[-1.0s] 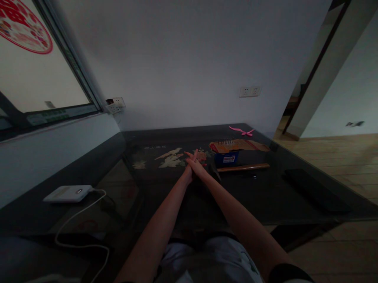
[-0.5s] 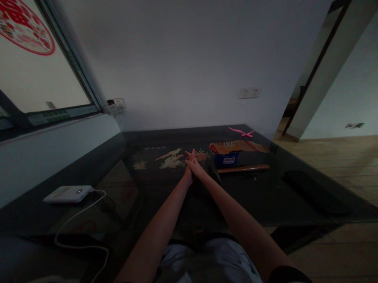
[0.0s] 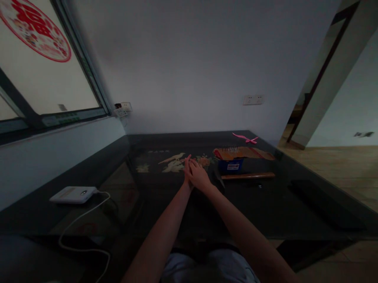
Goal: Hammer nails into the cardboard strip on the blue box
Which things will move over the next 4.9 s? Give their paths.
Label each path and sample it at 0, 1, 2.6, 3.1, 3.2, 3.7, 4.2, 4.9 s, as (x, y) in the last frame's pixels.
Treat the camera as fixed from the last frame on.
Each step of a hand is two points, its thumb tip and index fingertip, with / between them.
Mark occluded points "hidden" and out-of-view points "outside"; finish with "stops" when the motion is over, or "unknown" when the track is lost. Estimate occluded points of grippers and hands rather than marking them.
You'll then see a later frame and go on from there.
blue box: (230, 165) (230, 165) (193, 175) (194, 177) stops
brown cardboard strip with red stripes: (242, 153) (242, 153) (203, 159) (204, 161) stops
left hand: (188, 160)/(193, 156) (197, 161)/(201, 164) (176, 158)/(180, 158) (179, 160)/(181, 158) (180, 160)/(181, 158) (181, 159)/(181, 158) (176, 158)/(176, 155) (190, 161)/(188, 157)
right hand: (184, 170)/(185, 163) (237, 153)/(235, 155) (200, 162)/(198, 164) unknown

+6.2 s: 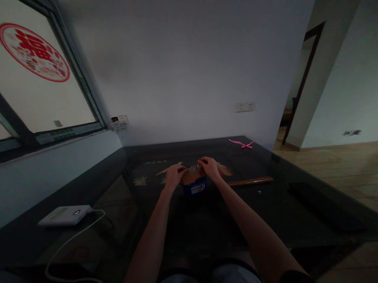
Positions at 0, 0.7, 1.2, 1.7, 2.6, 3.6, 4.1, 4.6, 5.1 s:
steel nail: hidden (186, 169) (173, 164) (153, 184) hidden hidden hidden hidden hidden
left hand: (187, 170)/(186, 170) (186, 170)/(186, 171) (175, 164)/(175, 165) (152, 186)/(154, 186) (158, 192)/(159, 191) stops
right hand: (199, 161)/(198, 163) (189, 172)/(188, 176) (189, 172)/(189, 176) (189, 172)/(187, 176) (189, 172)/(187, 176) (175, 185)/(173, 185) (163, 190)/(162, 192) (162, 191)/(161, 193) (158, 203)/(156, 196)

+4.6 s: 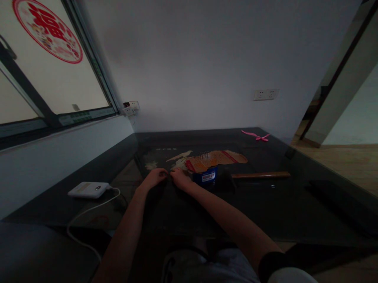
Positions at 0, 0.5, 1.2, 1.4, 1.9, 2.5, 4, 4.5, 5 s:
steel nail: hidden hidden hidden hidden hidden hidden (201, 157) (176, 158) (165, 174)
left hand: (165, 177)/(168, 175) (167, 176)/(168, 175) (157, 189)/(158, 181) (160, 191)/(161, 186) (166, 184)/(165, 182) (188, 159)/(189, 156) (201, 158)/(201, 158) (177, 158)/(176, 159) (166, 175)/(165, 177)
right hand: (173, 177)/(172, 178) (170, 187)/(168, 180) (207, 197)/(204, 199) (206, 198)/(203, 201) (206, 199)/(203, 201) (213, 151)/(210, 149) (208, 153)/(208, 155) stops

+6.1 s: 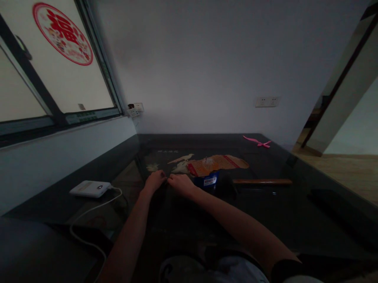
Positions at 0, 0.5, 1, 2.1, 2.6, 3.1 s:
left hand: (165, 178)/(165, 177) (165, 179)/(165, 178) (164, 176)/(164, 175) (167, 176)/(167, 176) (167, 176)/(168, 176) (173, 180)/(175, 179)
right hand: (173, 183)/(170, 183) (177, 175)/(174, 177) (176, 177)/(174, 179) (179, 182)/(174, 183) (176, 190)/(171, 190) (211, 157)/(210, 157)

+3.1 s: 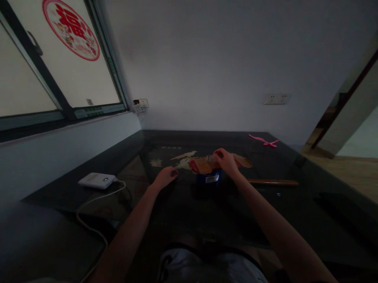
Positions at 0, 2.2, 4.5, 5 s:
blue box: (209, 177) (209, 177) (179, 159) (173, 160)
brown cardboard strip with red stripes: (216, 163) (216, 163) (188, 140) (182, 143)
wooden-handled hammer: (264, 182) (264, 182) (243, 190) (209, 176)
left hand: (175, 175)/(177, 174) (169, 170)/(172, 168) (180, 154)/(179, 142) unknown
right hand: (214, 154)/(212, 154) (173, 170)/(173, 167) (268, 207)/(261, 204) (216, 194)/(212, 182)

